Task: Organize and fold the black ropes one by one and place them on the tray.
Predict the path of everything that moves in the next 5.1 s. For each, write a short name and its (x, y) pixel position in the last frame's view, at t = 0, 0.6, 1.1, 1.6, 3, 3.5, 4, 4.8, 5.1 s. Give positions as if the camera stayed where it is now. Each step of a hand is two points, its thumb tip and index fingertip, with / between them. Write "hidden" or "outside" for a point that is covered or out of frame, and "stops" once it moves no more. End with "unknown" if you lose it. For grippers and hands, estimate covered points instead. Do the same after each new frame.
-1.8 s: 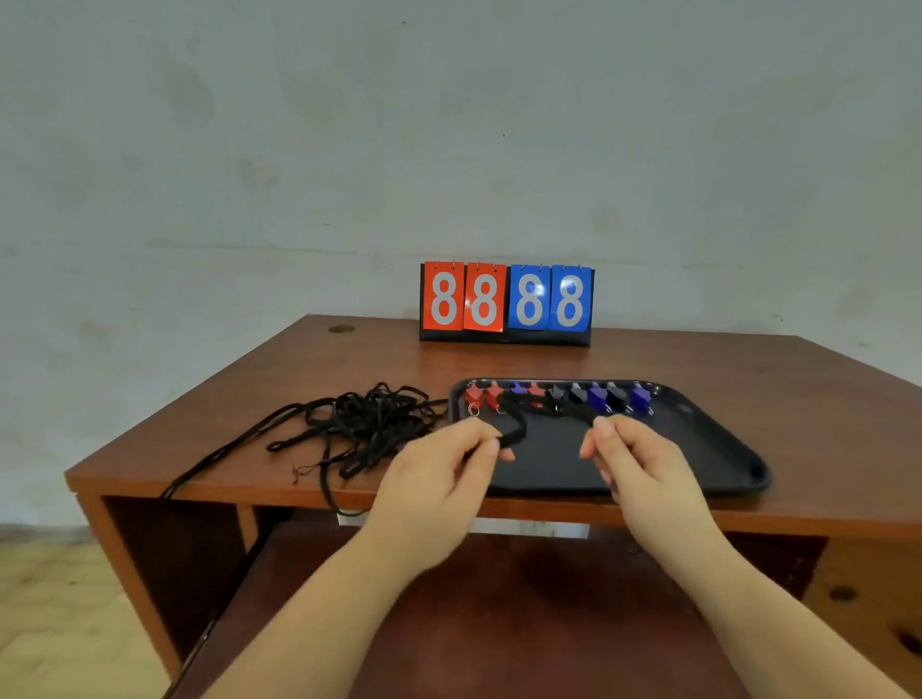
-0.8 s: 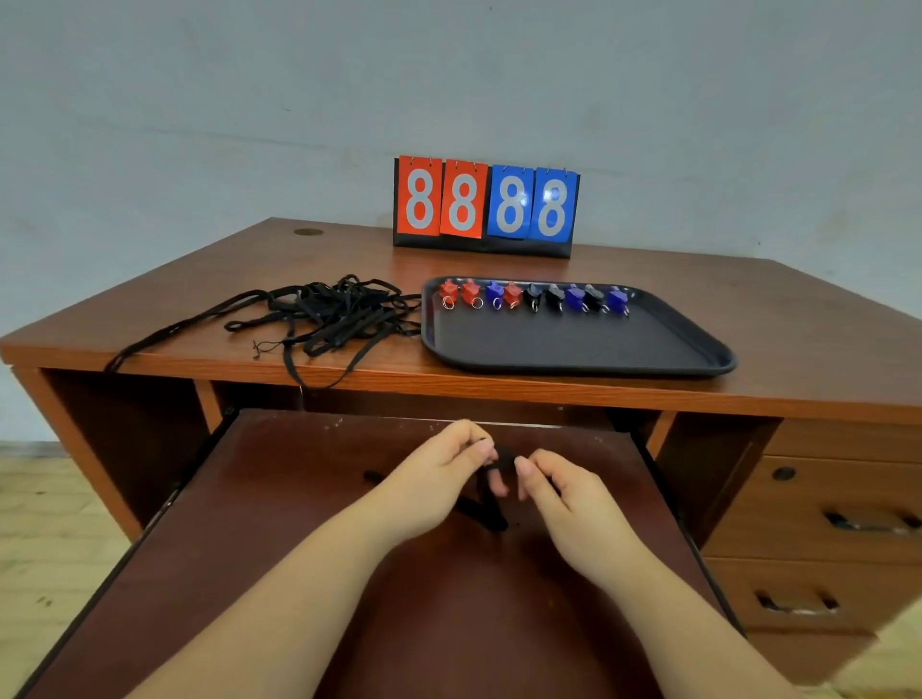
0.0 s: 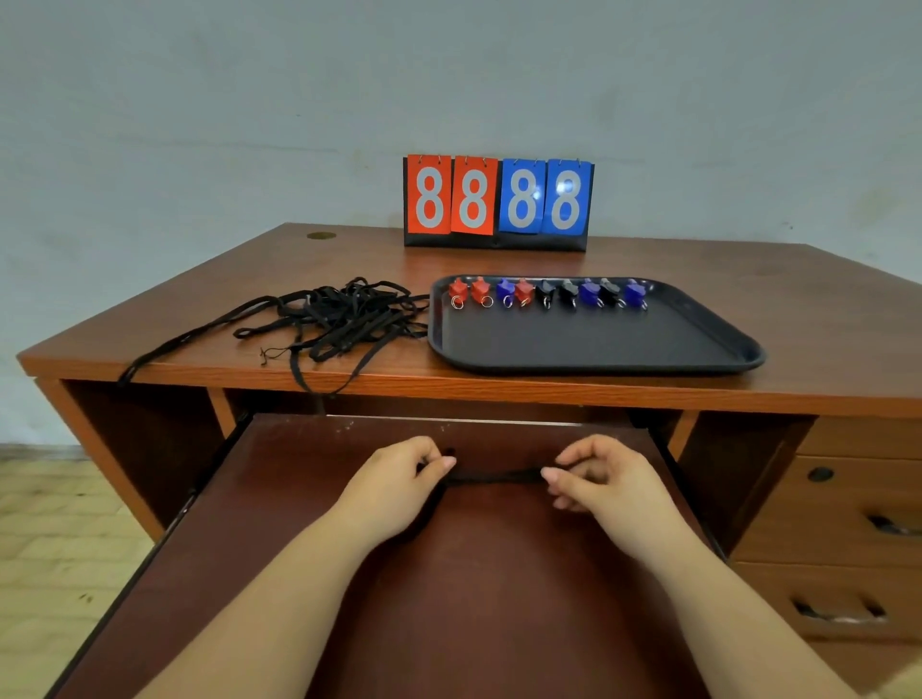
black rope: (478, 477) (463, 486) (470, 511) (469, 495) (478, 509) (478, 451) (496, 501) (496, 508) (484, 517)
left hand: (454, 450)/(436, 477) (509, 478)/(524, 450) (494, 468)/(496, 502) (476, 442)/(500, 443) (492, 476)/(501, 491) (440, 451)/(443, 463) (481, 452)/(495, 437) (484, 463)/(494, 448) (470, 444)/(468, 444)
right hand: (543, 470)/(551, 462) (512, 483)/(522, 468) (484, 455)/(485, 428) (467, 475)/(443, 471) (497, 458)/(512, 505) (555, 430)/(542, 443) (555, 421)/(555, 447) (488, 471)/(493, 448) (489, 474)/(474, 451)

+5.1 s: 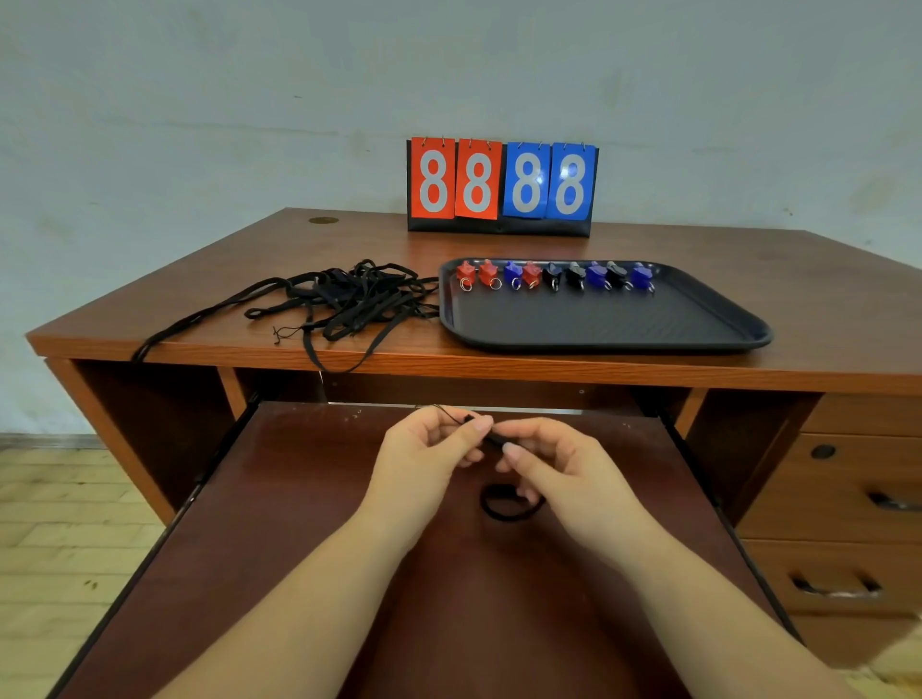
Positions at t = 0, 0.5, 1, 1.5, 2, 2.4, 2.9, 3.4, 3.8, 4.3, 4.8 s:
black rope: (504, 487) (483, 413) (507, 382) (554, 274) (531, 255) (518, 275) (482, 239) stops
black rope: hidden hidden hidden hidden hidden hidden (378, 318) (376, 318) (398, 305) (429, 286) (484, 294)
left hand: (485, 419)/(484, 419) (401, 385)/(405, 379) (410, 379)/(410, 371) (458, 305)/(454, 302) (470, 277)/(465, 275) (452, 269)/(431, 243) (403, 315)/(386, 314) (338, 314)/(338, 318) (395, 306)/(400, 273) (385, 289)/(381, 254) (444, 294)/(447, 312)
right hand: (505, 449)/(491, 426) (558, 421)/(550, 417) (597, 393)/(592, 384) (624, 306)/(628, 304) (585, 286)/(590, 282) (578, 293)/(581, 276) (395, 316)/(385, 291) (410, 311)/(418, 284) (403, 303)/(409, 304) (471, 267)/(469, 268) (521, 272)/(517, 269)

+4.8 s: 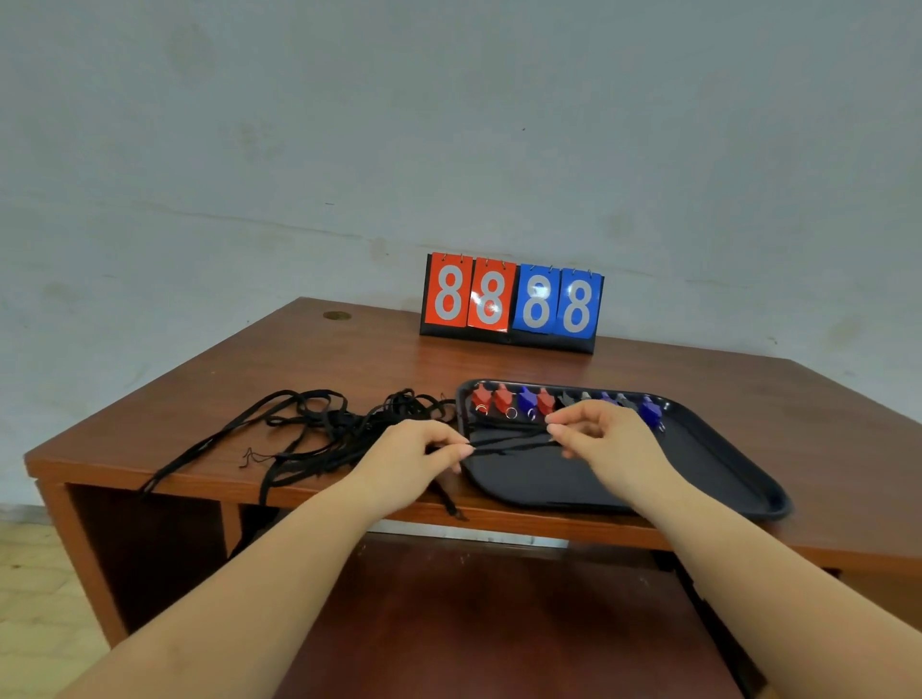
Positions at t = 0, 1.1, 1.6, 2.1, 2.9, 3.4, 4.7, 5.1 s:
black rope: (510, 444) (509, 431) (457, 450) (482, 435) (604, 495) (558, 609) (575, 629) (569, 618)
left hand: (470, 441)/(471, 458) (443, 435)/(450, 451) (443, 435)/(449, 454) (454, 442)/(449, 464) (537, 480)/(544, 458) (510, 591)/(527, 593) (477, 555)/(499, 572) (474, 585)/(490, 610)
right hand: (548, 425)/(544, 422) (575, 399)/(579, 428) (449, 453)/(461, 427) (508, 414)/(515, 436) (602, 420)/(596, 455) (608, 606)/(585, 619) (634, 592)/(654, 642) (663, 575)/(665, 620)

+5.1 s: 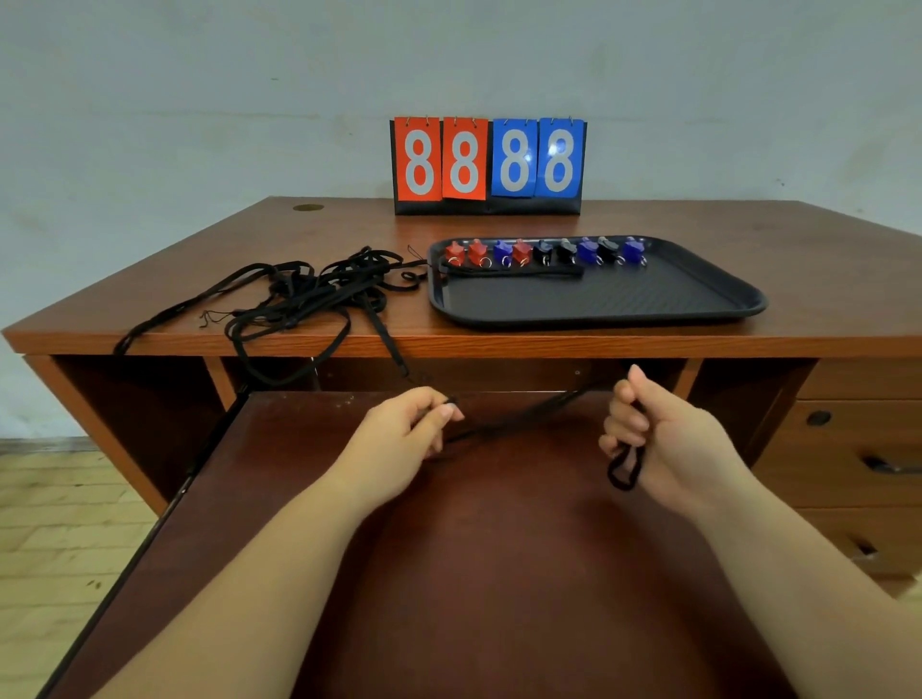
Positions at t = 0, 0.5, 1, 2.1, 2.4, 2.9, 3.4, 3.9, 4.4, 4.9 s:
black rope: (536, 414) (522, 433) (499, 425) (551, 523) (559, 526) (583, 514) (509, 402) (515, 394) (525, 344) (523, 278)
left hand: (446, 399)/(463, 417) (523, 414)/(533, 442) (467, 392)/(487, 405) (523, 430)/(529, 417) (521, 430)/(526, 400) (511, 423)/(515, 413) (436, 383)/(436, 376) (426, 381)/(425, 372) (418, 346)/(420, 338) (445, 270)/(440, 269)
right hand: (627, 368)/(625, 399) (525, 421)/(518, 464) (569, 411)/(574, 450) (543, 430)/(540, 415) (536, 436)/(532, 425) (527, 453)/(520, 421) (579, 414)/(570, 398) (600, 394)/(602, 395) (631, 333)/(636, 325) (605, 265)/(626, 265)

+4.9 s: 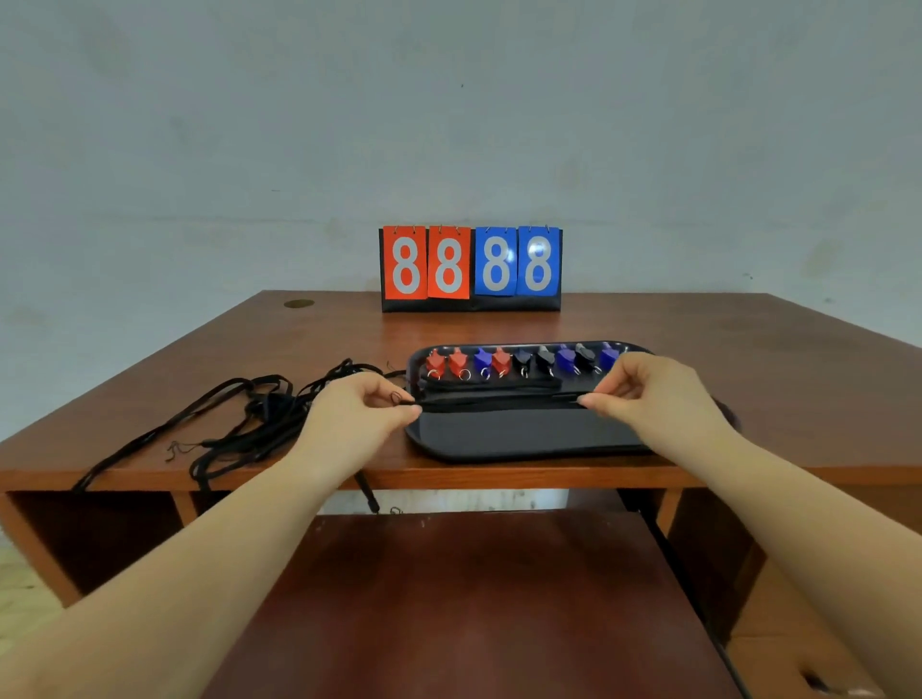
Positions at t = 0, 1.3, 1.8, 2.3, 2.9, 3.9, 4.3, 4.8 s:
black rope: (366, 490) (330, 456) (353, 409) (388, 423) (397, 405) (480, 583) (500, 621) (462, 586)
left hand: (419, 401)/(413, 400) (346, 460)/(364, 443) (367, 417)/(385, 410) (361, 416)/(377, 419) (356, 413)/(369, 415) (448, 554)/(462, 549) (516, 610)/(532, 561) (416, 537)/(425, 548)
right hand: (577, 395)/(597, 396) (332, 469)/(360, 448) (394, 409)/(392, 400) (454, 407)/(455, 377) (486, 382)/(490, 406) (518, 551)/(520, 593) (514, 570)/(512, 603) (532, 565)/(539, 616)

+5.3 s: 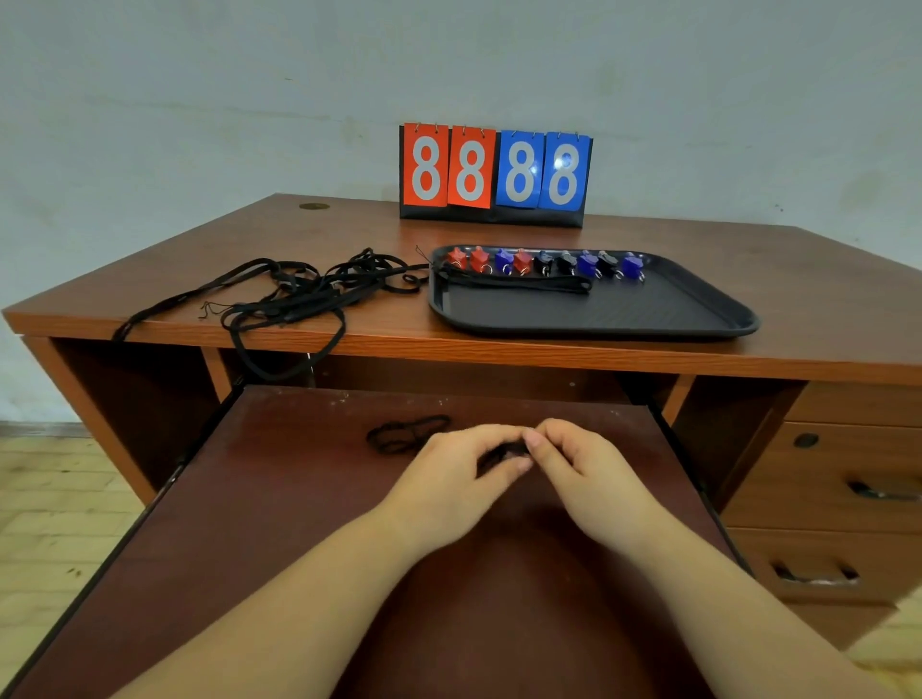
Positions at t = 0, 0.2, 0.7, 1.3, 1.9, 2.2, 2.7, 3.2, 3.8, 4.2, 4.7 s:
black rope: (432, 429) (413, 430) (469, 450) (491, 508) (489, 481) (531, 394) (516, 470) (484, 442) (478, 417) (500, 433) (524, 473)
left hand: (527, 458)/(542, 423) (507, 444)/(529, 438) (500, 459)/(504, 432) (515, 440)/(521, 436) (438, 381)/(459, 382) (378, 378)/(392, 378) (504, 418)/(522, 425) (471, 401)/(485, 411) (430, 386)/(446, 395) (472, 423)/(483, 437) (508, 428)/(520, 428)
right hand: (526, 431)/(526, 465) (520, 441)/(513, 467) (553, 420)/(544, 432) (510, 443)/(506, 419) (545, 414)/(546, 448) (609, 385)/(610, 410) (518, 437)/(524, 471) (536, 423)/(541, 467) (581, 407)/(579, 443) (618, 378)/(595, 388) (544, 425)/(541, 415)

